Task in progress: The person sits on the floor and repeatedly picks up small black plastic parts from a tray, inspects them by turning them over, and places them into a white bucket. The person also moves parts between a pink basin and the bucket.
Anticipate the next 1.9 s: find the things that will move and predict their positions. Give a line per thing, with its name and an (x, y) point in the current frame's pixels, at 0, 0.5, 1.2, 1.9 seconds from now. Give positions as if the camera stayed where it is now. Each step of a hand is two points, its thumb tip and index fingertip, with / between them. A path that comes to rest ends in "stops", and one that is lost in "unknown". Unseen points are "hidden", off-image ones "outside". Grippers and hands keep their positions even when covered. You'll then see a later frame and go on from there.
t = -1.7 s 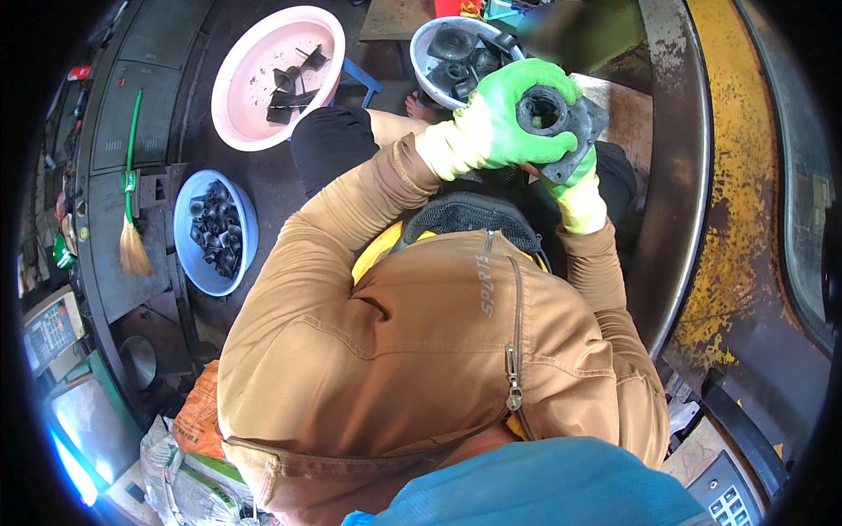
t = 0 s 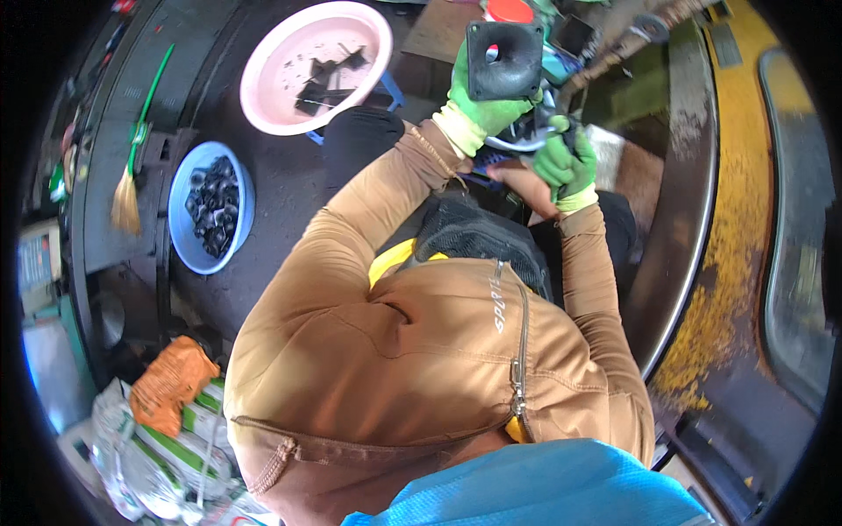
black plastic horn with square flange: (504, 60) (282, 157) hidden hidden
small trimming knife: (570, 138) (553, 167) (561, 171) (552, 153)
left hand: (533, 80)/(539, 64) (297, 156)/(291, 149) (394, 63)/(412, 52) (499, 82)/(500, 81)
right hand: (537, 140)/(519, 135) (551, 148)/(543, 153) (570, 152)/(558, 150) (544, 149)/(547, 137)

